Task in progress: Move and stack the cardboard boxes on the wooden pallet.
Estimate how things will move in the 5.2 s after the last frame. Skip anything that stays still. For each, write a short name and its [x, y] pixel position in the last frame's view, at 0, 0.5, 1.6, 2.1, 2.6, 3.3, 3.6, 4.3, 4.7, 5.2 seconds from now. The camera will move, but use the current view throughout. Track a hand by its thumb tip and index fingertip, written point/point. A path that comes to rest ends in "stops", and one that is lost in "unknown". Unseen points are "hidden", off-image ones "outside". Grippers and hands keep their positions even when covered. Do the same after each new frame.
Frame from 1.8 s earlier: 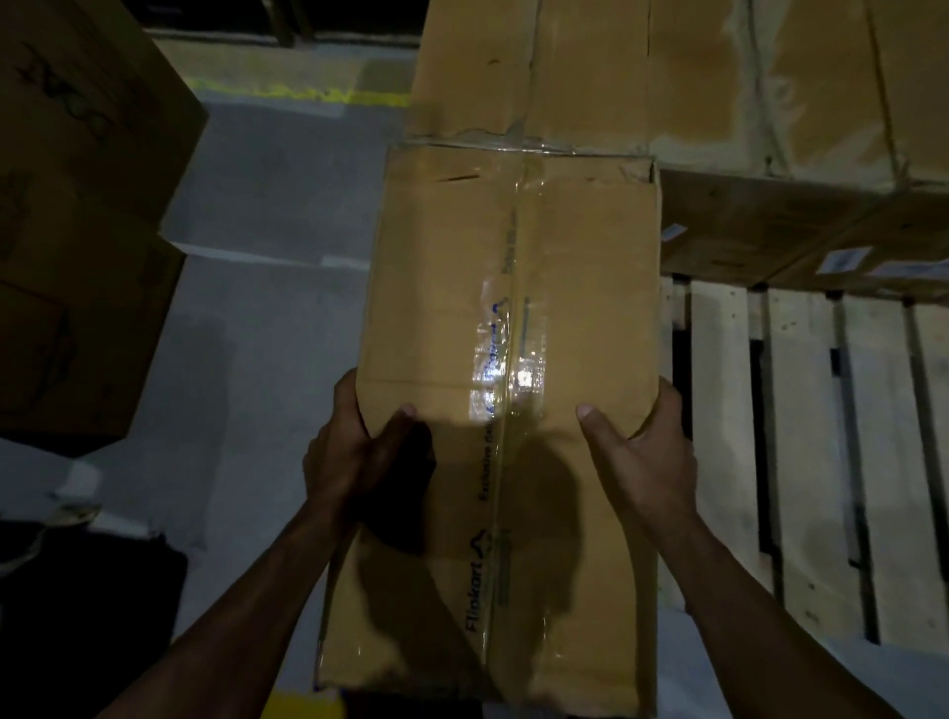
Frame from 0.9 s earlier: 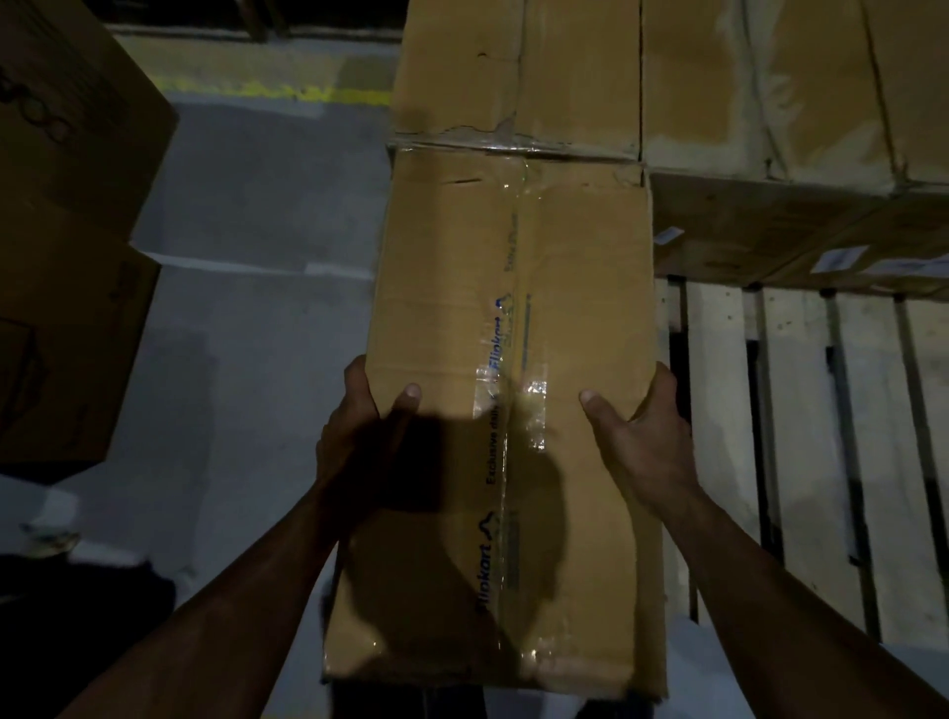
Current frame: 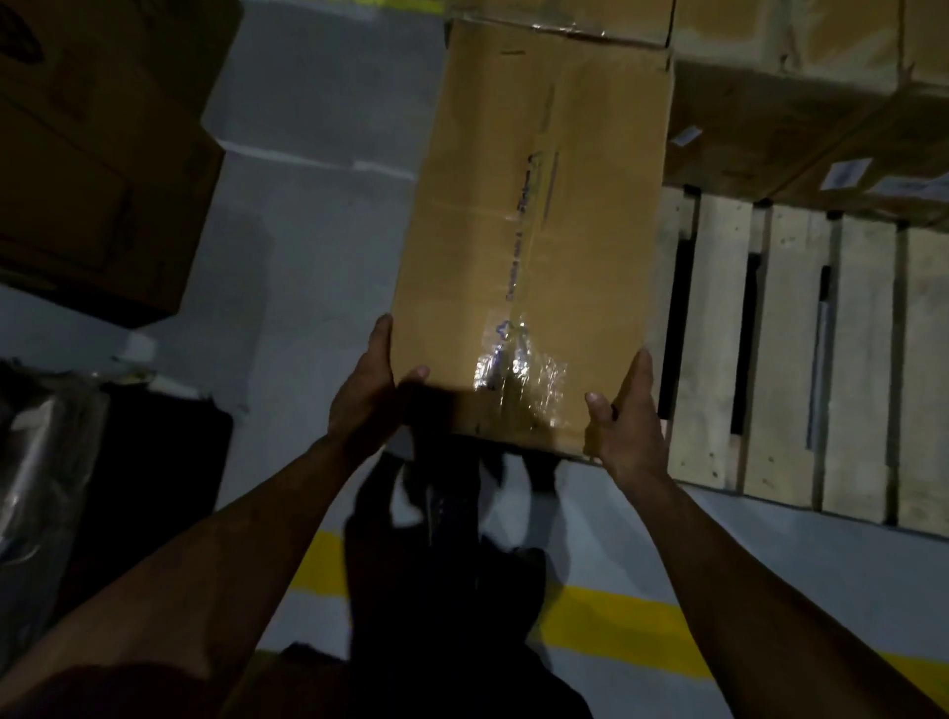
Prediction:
cardboard box with Flipkart tape: [534, 237] [529, 243] [524, 246] [522, 250] [523, 262] [526, 247] [523, 233] stops
left hand: [431, 365]/[393, 318] [410, 423]/[385, 353] [413, 395]/[391, 345] [439, 299]/[398, 273] [439, 292]/[403, 262] [471, 42]/[438, 65] [479, 1]/[445, 27] [486, 20]/[459, 34] [487, 20]/[460, 32] [478, 88]/[446, 98]
right hand: [592, 390]/[648, 350] [564, 441]/[618, 390] [566, 411]/[626, 369] [569, 335]/[632, 312] [566, 333]/[622, 313] [642, 78]/[692, 54] [648, 32]/[666, 47] [647, 53]/[674, 38] [647, 63]/[673, 36] [619, 136]/[643, 143]

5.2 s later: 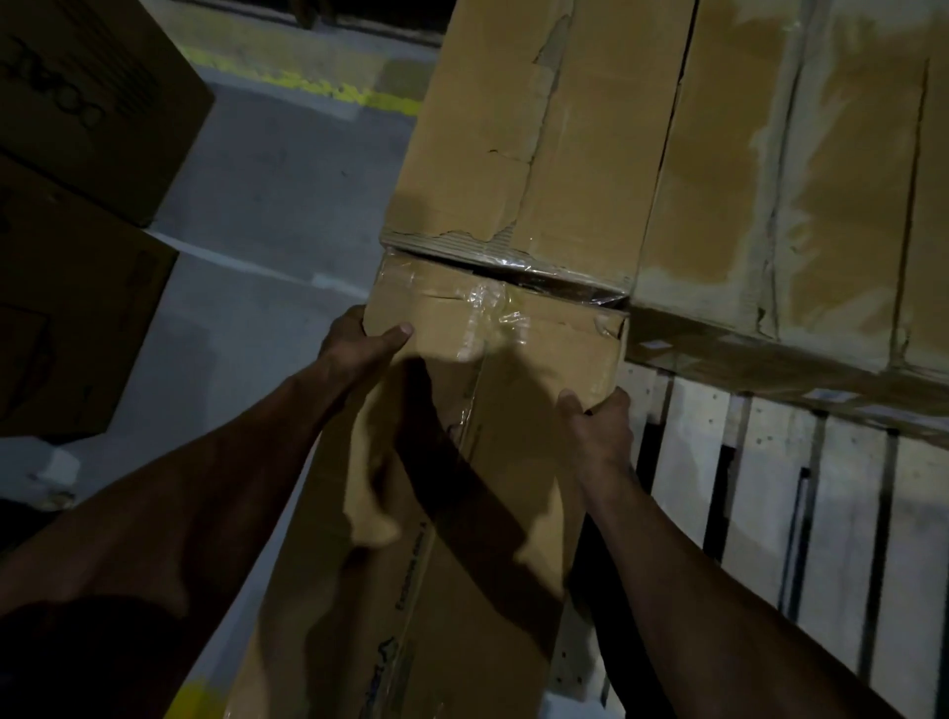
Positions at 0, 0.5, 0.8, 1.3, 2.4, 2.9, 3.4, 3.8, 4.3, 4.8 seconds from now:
cardboard box with Flipkart tape: [442, 504] [437, 502] [442, 496] [440, 499] [459, 485] [470, 449] [473, 437] [474, 421] [478, 422] [452, 406]
left hand: [408, 321]/[379, 310] [401, 312]/[374, 303] [410, 313]/[379, 302] [419, 225]/[405, 240] [385, 393]/[355, 358] unknown
right hand: [565, 392]/[596, 387] [568, 379]/[597, 378] [568, 376]/[598, 377] [611, 295]/[638, 287] [549, 457]/[607, 431] [523, 700]/[532, 691] [515, 718]/outside [523, 714]/[532, 711] outside outside

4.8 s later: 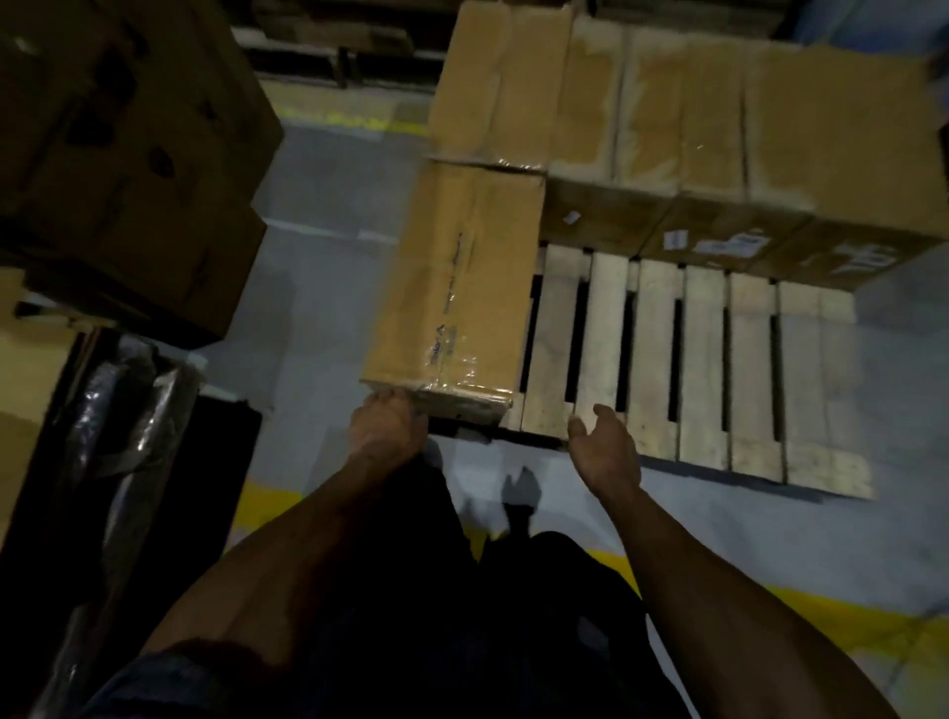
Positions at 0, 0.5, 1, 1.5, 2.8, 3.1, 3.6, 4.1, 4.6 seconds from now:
left hand: [421, 410]/[400, 407] [565, 374]/[537, 359] [827, 422]/[786, 377] outside outside outside outside outside outside
right hand: [575, 413]/[598, 404] [712, 434]/[748, 432] outside outside outside outside outside outside outside

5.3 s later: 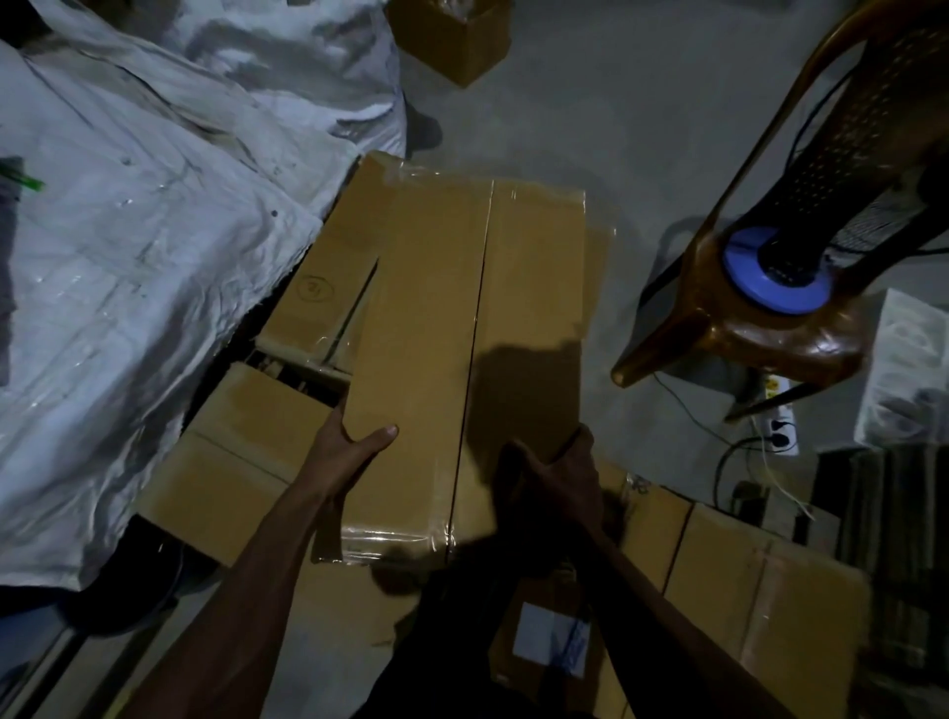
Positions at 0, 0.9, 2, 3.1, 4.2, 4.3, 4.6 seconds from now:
plain cardboard box with clear tape: [472, 363] [480, 420] outside hidden hidden hidden hidden
left hand: [395, 430]/[366, 404] [415, 448]/[371, 410] unknown
right hand: [509, 439]/[564, 425] [542, 436]/[603, 410] outside unknown

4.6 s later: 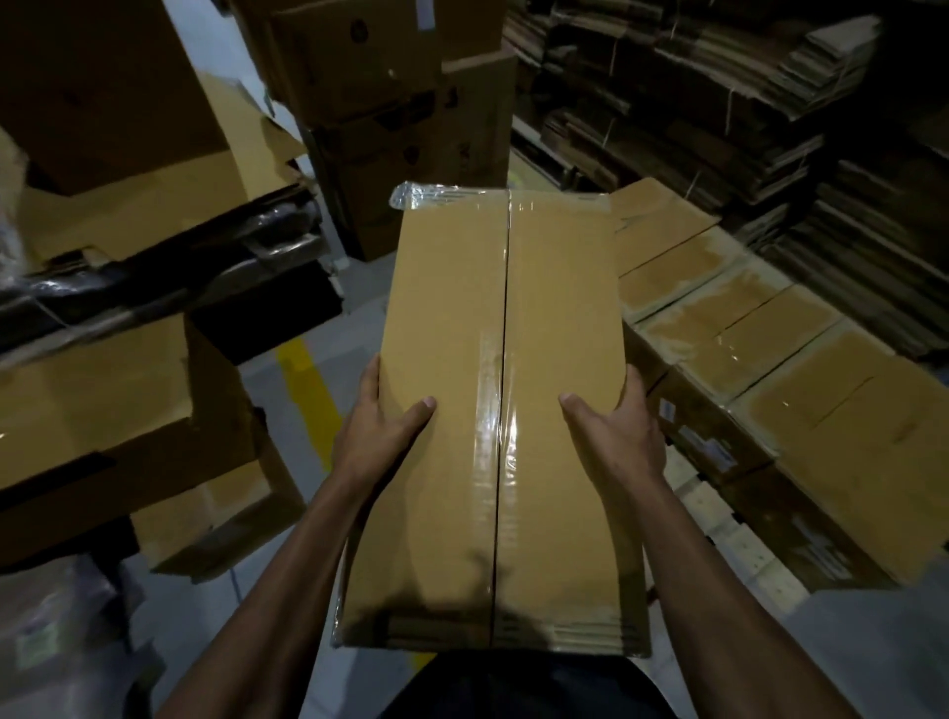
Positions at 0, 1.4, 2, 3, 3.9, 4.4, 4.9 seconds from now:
plain cardboard box with clear tape: [501, 408] [538, 309] [555, 351] [548, 356] [541, 369] stops
left hand: [433, 397]/[382, 351] [520, 293]/[523, 276] [529, 342]/[528, 322] [518, 359]/[515, 334] [514, 364]/[515, 332] [517, 363]/[517, 330] [493, 372]/[503, 346]
right hand: [568, 390]/[632, 363] [581, 351]/[633, 372] [575, 386]/[619, 416] [560, 391]/[597, 416] [559, 406]/[578, 428] [561, 407]/[584, 430] [535, 420]/[564, 426]

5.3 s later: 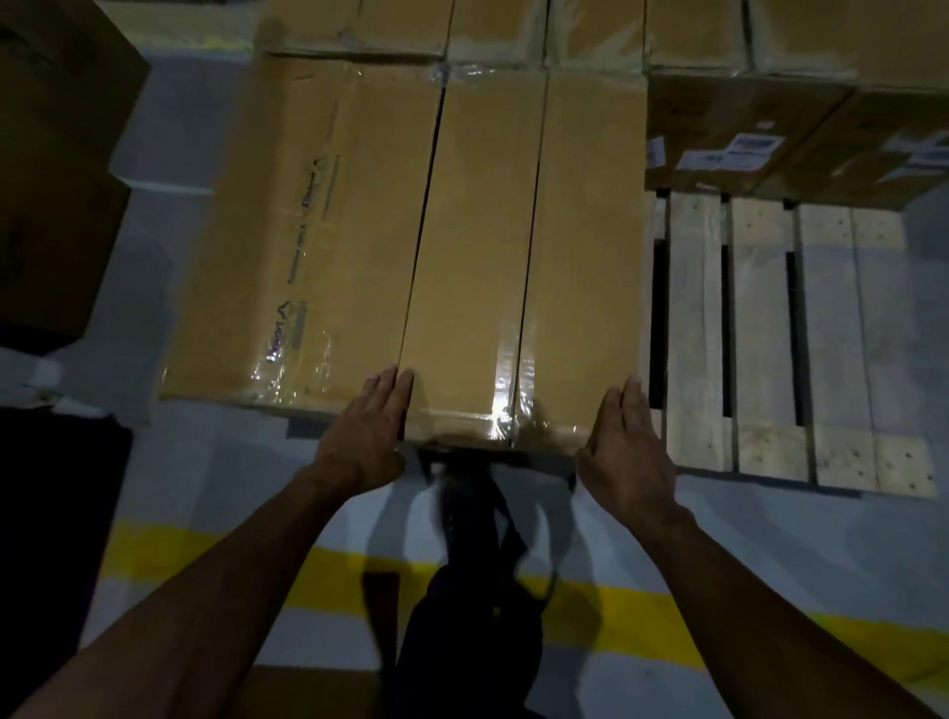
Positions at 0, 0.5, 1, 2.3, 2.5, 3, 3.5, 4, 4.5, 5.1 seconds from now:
left hand: [399, 452]/[401, 363] [403, 433]/[398, 372] [391, 431]/[390, 381] [391, 430]/[388, 387] [386, 427]/[389, 382] [412, 494]/[383, 442] outside outside/[628, 634] outside outside
right hand: [583, 443]/[618, 383] [573, 452]/[614, 392] [574, 443]/[614, 386] [575, 439]/[612, 380] [568, 438]/[613, 387] [620, 543]/[653, 516] outside outside outside unknown

